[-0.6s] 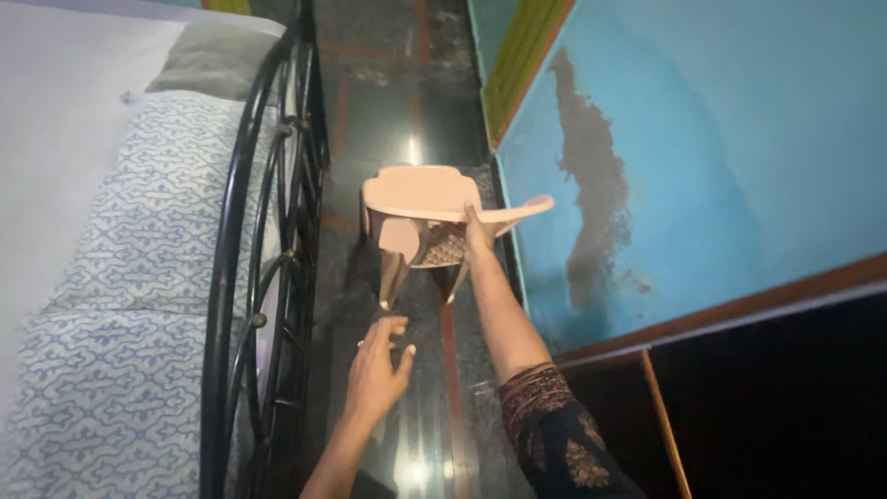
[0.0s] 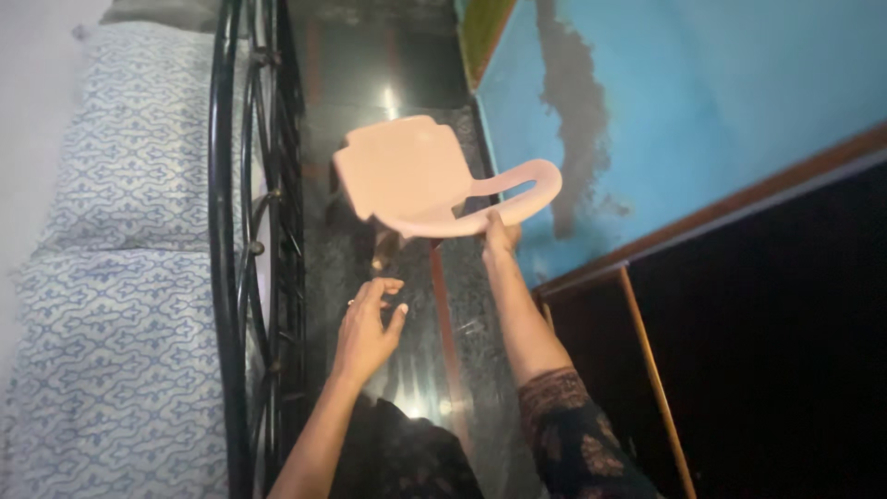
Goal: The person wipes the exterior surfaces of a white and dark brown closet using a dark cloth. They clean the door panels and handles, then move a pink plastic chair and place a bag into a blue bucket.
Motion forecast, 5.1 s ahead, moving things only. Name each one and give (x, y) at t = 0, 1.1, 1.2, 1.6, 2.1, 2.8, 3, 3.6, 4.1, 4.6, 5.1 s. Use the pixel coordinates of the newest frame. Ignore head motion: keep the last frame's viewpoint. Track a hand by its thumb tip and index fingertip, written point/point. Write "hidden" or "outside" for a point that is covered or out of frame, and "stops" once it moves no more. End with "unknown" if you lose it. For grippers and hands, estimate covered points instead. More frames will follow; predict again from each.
pink plastic chair: (432, 194) (550, 497) outside outside outside stops
left hand: (404, 310)/(398, 286) outside outside outside outside outside outside outside outside outside outside
right hand: (490, 209)/(499, 207) outside outside outside outside outside outside outside outside outside outside

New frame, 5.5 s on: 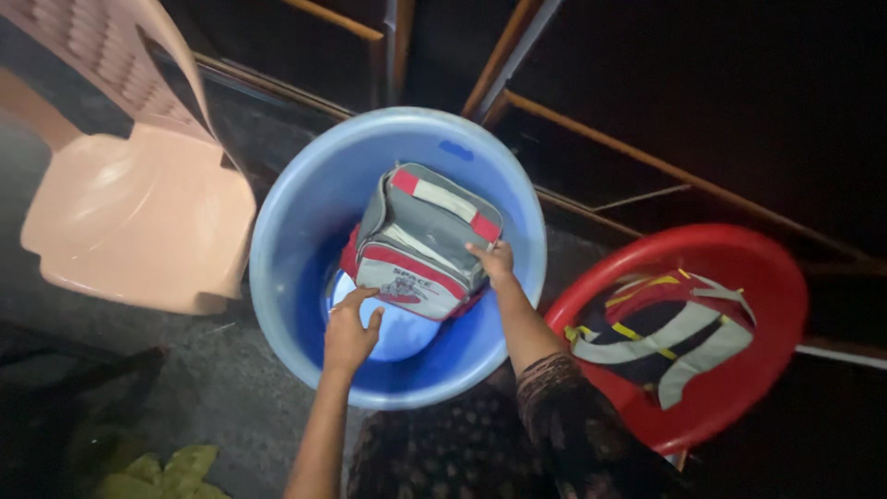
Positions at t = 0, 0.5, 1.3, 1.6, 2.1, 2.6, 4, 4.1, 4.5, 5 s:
gray and red bag: (423, 243) (404, 252) (451, 336) (583, 380) (742, 440) (728, 395) hidden hidden hidden hidden
left hand: (381, 311)/(375, 292) (369, 305)/(364, 279) (402, 334)/(383, 310) (549, 376)/(540, 360) (739, 422)/(731, 405) (715, 421)/(722, 407) outside (68, 471)/(59, 471) (9, 372)/(28, 373) outside
right hand: (464, 247)/(476, 242) (446, 262)/(454, 257) (494, 352)/(499, 351) (615, 411)/(612, 403) (761, 469)/(763, 461) (725, 419)/(720, 412) outside outside outside outside

